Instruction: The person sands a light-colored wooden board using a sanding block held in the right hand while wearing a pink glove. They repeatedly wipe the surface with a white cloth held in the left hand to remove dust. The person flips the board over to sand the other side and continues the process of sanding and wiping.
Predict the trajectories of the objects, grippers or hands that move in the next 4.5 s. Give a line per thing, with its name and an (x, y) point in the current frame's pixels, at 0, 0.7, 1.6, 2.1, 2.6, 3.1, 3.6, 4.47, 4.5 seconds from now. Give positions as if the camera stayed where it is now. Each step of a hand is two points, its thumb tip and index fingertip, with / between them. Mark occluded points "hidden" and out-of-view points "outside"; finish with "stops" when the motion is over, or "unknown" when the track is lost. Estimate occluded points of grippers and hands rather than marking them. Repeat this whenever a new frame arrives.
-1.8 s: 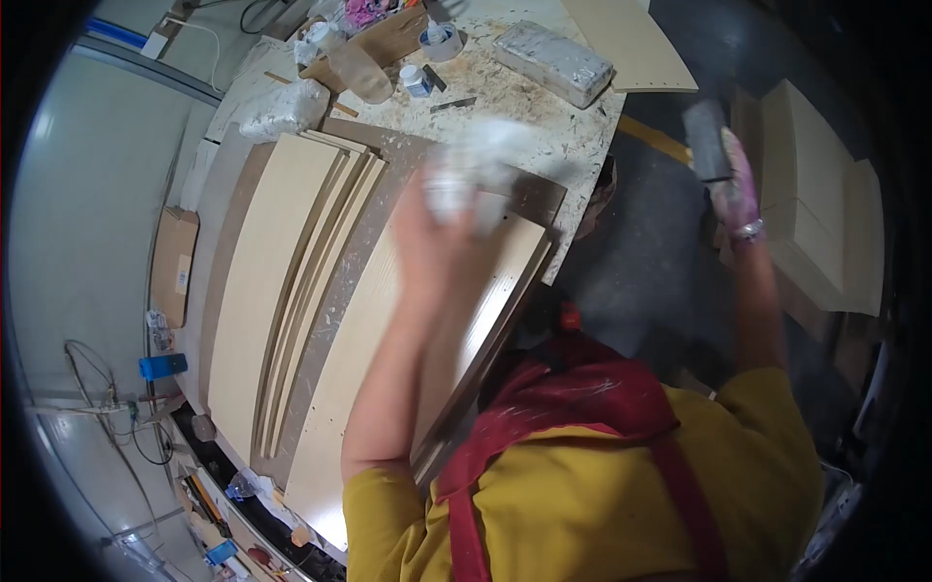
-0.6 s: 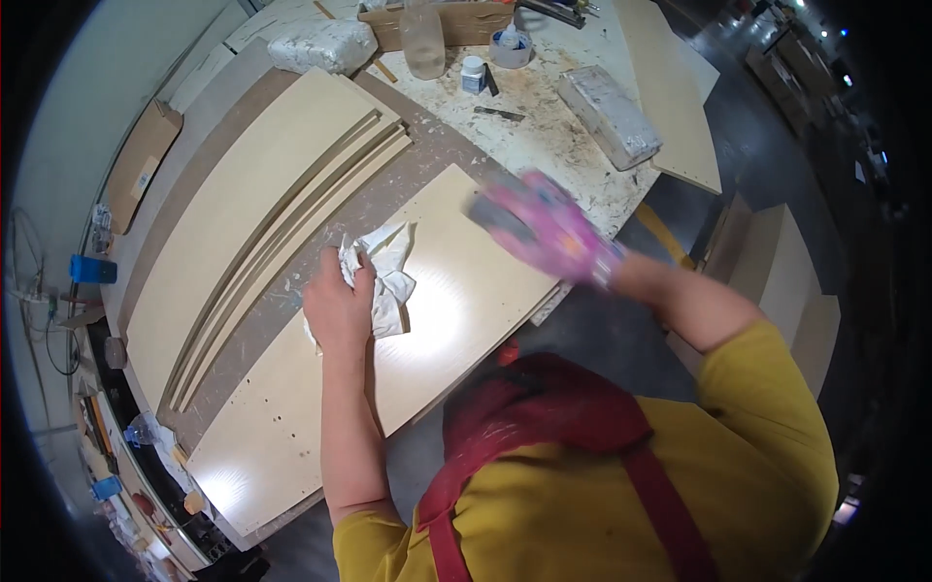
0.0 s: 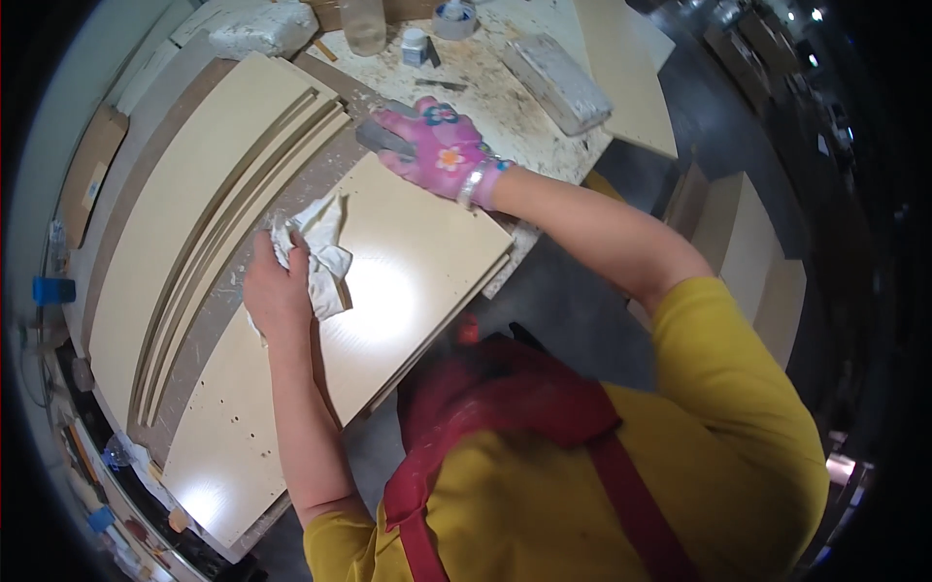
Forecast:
white cloth: (316, 255) (315, 251) (233, 295) (184, 489) (191, 471) (323, 441) (231, 558) (216, 533) (212, 522)
gray sanding block: (380, 137) (598, 178) (466, 278) (351, 407) (222, 544) (379, 236) (373, 264) (469, 165) (472, 150)
left hand: (296, 239)/(276, 246) (293, 234)/(276, 240) (198, 292)/(183, 272) (183, 480)/(160, 451) (184, 464)/(166, 443) (332, 451)/(296, 412) (218, 565)/(215, 559) (199, 537)/(201, 535) (196, 533)/(201, 529)
right hand: (400, 166)/(395, 121) (602, 189)/(600, 167) (476, 316)/(468, 261) (381, 434)/(344, 401) (241, 558)/(237, 548) (377, 240)/(382, 201) (373, 267)/(364, 227) (467, 171)/(459, 145) (484, 141)/(478, 120)

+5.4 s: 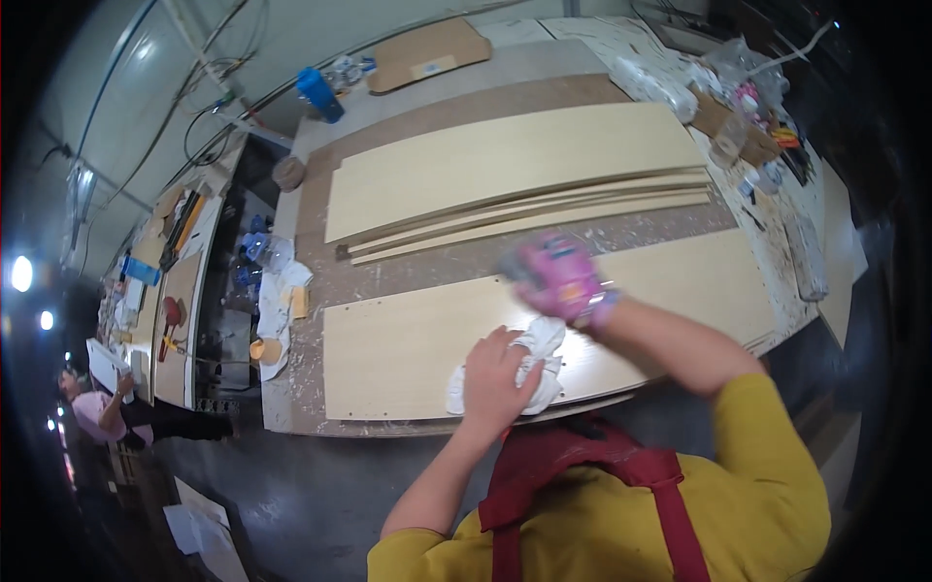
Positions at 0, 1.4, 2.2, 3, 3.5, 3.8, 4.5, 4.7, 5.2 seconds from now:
white cloth: (536, 361) (469, 392) (470, 390) (373, 320) (356, 303) (349, 305) (483, 278) (491, 243) (487, 334)
gray sanding block: (517, 266) (332, 288) (301, 325) (516, 320) (331, 424) (711, 382) (582, 396) (584, 377) (642, 382)
light wooden board: (561, 332) (561, 332) (561, 332) (561, 332) (561, 332) (561, 332) (586, 307) (591, 275) (636, 287)
left hand: (538, 364)/(525, 352) (527, 398)/(513, 382) (527, 394)/(518, 373) (369, 314)/(359, 301) (347, 307)/(339, 290) (341, 300)/(340, 285) (502, 286)/(491, 262) (495, 244)/(495, 227) (469, 354)/(472, 315)
right hand: (522, 290)/(525, 251) (331, 299)/(334, 275) (309, 344)/(296, 317) (533, 363)/(520, 302) (347, 440)/(346, 426) (705, 409)/(723, 372) (587, 406)/(580, 395) (589, 376)/(577, 368) (661, 395)/(642, 351)

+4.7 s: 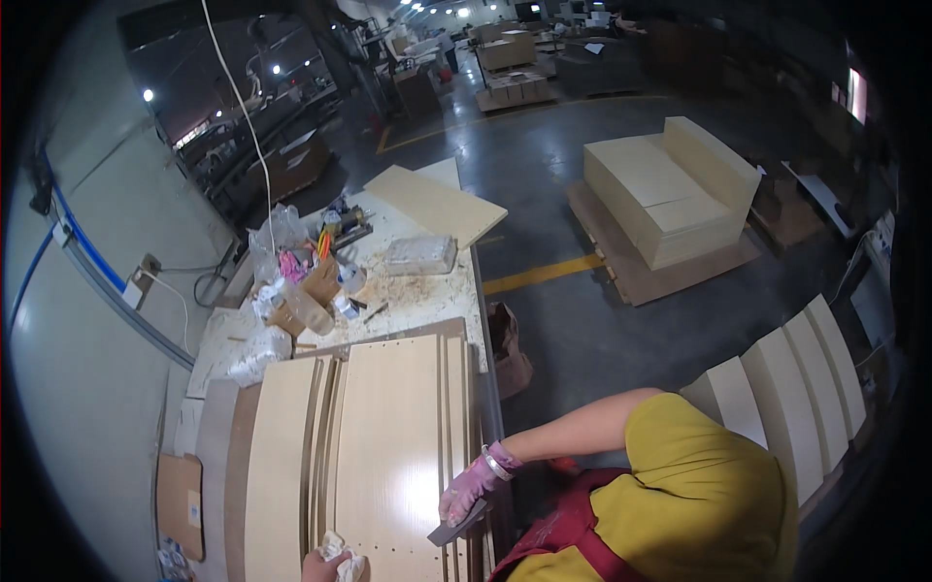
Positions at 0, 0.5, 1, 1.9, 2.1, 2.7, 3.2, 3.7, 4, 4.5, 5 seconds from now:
white cloth: (342, 556) outside (433, 574) (377, 487) (379, 493) (378, 490) (376, 493) (373, 492) (372, 490) (367, 488) (372, 579)
gray sanding block: (456, 525) (450, 496) (496, 427) (357, 344) (385, 354) (351, 361) (347, 344) (413, 314) (425, 312) (435, 503) outside
light wooden board: (389, 487) (381, 479) (405, 490) (397, 458) (397, 458) (397, 458) (395, 459) (400, 455) (398, 454) (394, 465) (404, 529)
left hand: (341, 554)/(332, 547) outside (428, 578)/(400, 569) (366, 477)/(354, 477) (366, 485)/(354, 486) (369, 484)/(356, 484) (364, 485)/(355, 487) (360, 482)/(358, 489) (359, 479)/(354, 484) (355, 482)/(347, 488) (358, 570)/(350, 577)
right hand: (451, 525)/(451, 527) (456, 490)/(434, 485) (502, 419)/(490, 425) (375, 351)/(360, 337) (400, 362)/(378, 346) (369, 372)/(350, 361) (353, 353)/(346, 343) (418, 326)/(408, 309) (433, 324)/(419, 307) (469, 500)/(438, 504) (501, 572)/outside

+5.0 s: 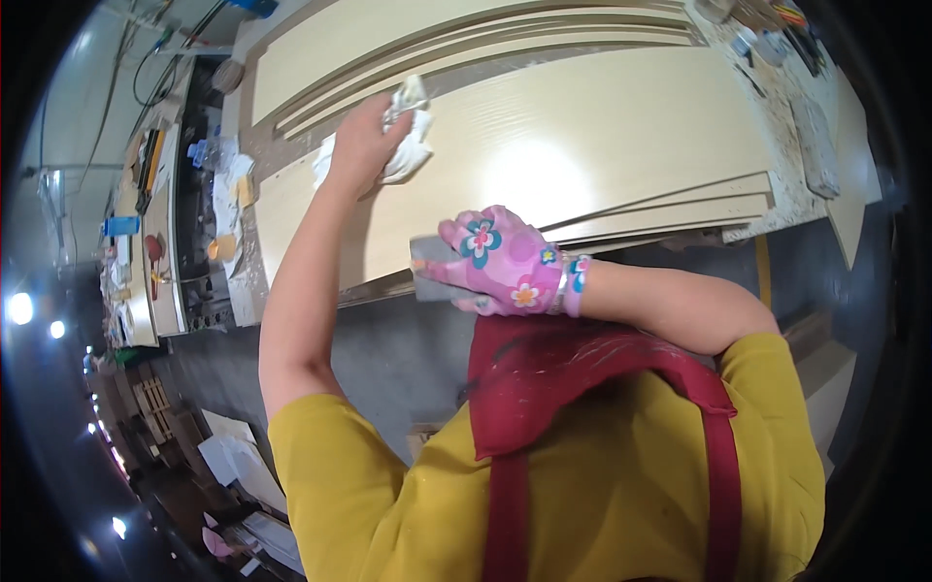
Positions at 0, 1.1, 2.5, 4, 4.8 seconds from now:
white cloth: (403, 135) (379, 226) (377, 227) (391, 257) (322, 307)
gray sanding block: (434, 269) (236, 224) (259, 208) (768, 60) (742, 91)
light wooden board: (502, 157) (423, 196) (449, 191) (538, 149) (507, 163)
left hand: (409, 115)/(391, 108) (447, 201)/(443, 178) (438, 204)/(427, 176) (378, 238)/(388, 224) (293, 268)/(279, 266)
right hand: (468, 302)/(427, 268) (251, 239)/(236, 206) (266, 216)/(264, 197) (765, 66)/(776, 59) (753, 88)/(744, 71)

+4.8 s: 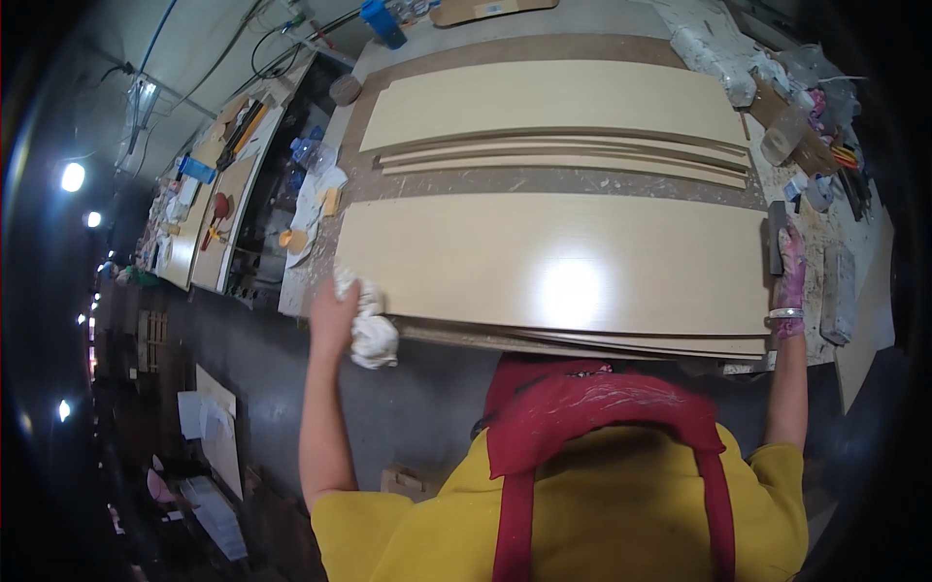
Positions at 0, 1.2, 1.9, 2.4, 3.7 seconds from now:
white cloth: (368, 326) (335, 221) (458, 166) (545, 197) (768, 264)
gray sanding block: (776, 237) (768, 131) (758, 108) (644, 214) (804, 379)
light wooden board: (561, 262) (559, 147) (573, 119) (563, 105) (563, 105)
left hand: (358, 285)/(344, 278) (312, 185)/(320, 188) (461, 158)/(457, 126) (550, 199)/(550, 177) (777, 276)/(779, 253)
right hand: (786, 236)/(783, 218) (782, 115)/(772, 114) (768, 106)/(763, 97) (642, 237)/(651, 205) (817, 396)/(813, 371)

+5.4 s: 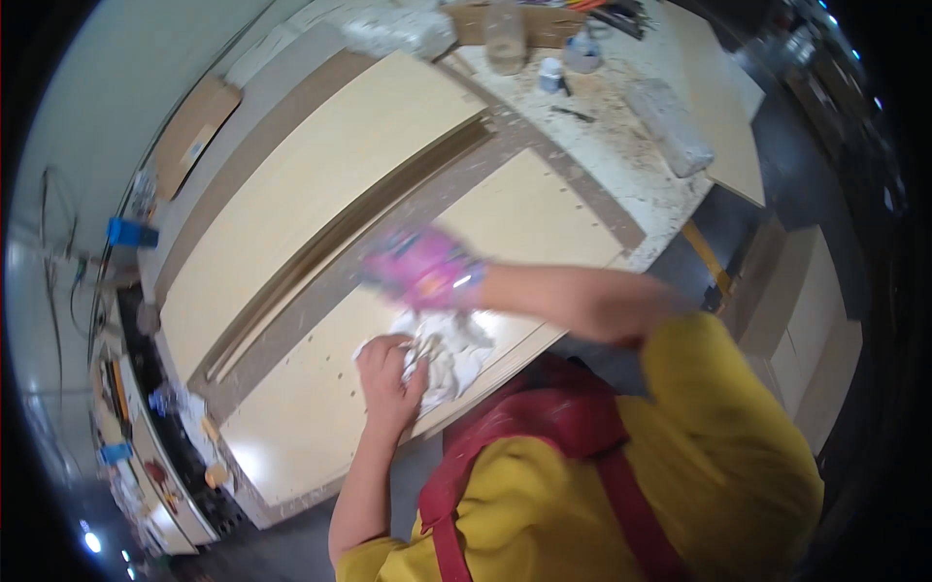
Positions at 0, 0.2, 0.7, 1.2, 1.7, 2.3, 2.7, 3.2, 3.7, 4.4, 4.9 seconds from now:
white cloth: (441, 354) (447, 345) (366, 430) (357, 452) (357, 448) (355, 454) (370, 444) (348, 442) (262, 388) (243, 400) (243, 397)
gray sanding block: (380, 266) (485, 168) (342, 286) (245, 380) (250, 354) (261, 494) (228, 467) (242, 477) (289, 329) (354, 460) (328, 461)
left hand: (423, 363)/(411, 353) (432, 359)/(418, 348) (359, 451)/(345, 443) (367, 458)/(352, 447) (365, 459)/(352, 443) (356, 459)/(344, 443) (366, 449)/(357, 427) (358, 454)/(343, 445) (246, 400)/(246, 400) (245, 408)/(225, 386) (243, 402)/(223, 385)
right hand: (400, 279)/(391, 256) (463, 209)/(454, 182) (351, 301)/(338, 265) (253, 395)/(245, 373) (252, 369)/(249, 339) (259, 492)/(241, 477) (240, 475)/(226, 466) (254, 478)/(239, 478) (278, 336)/(277, 297) (381, 481)/(348, 457) (350, 480)/(315, 457)

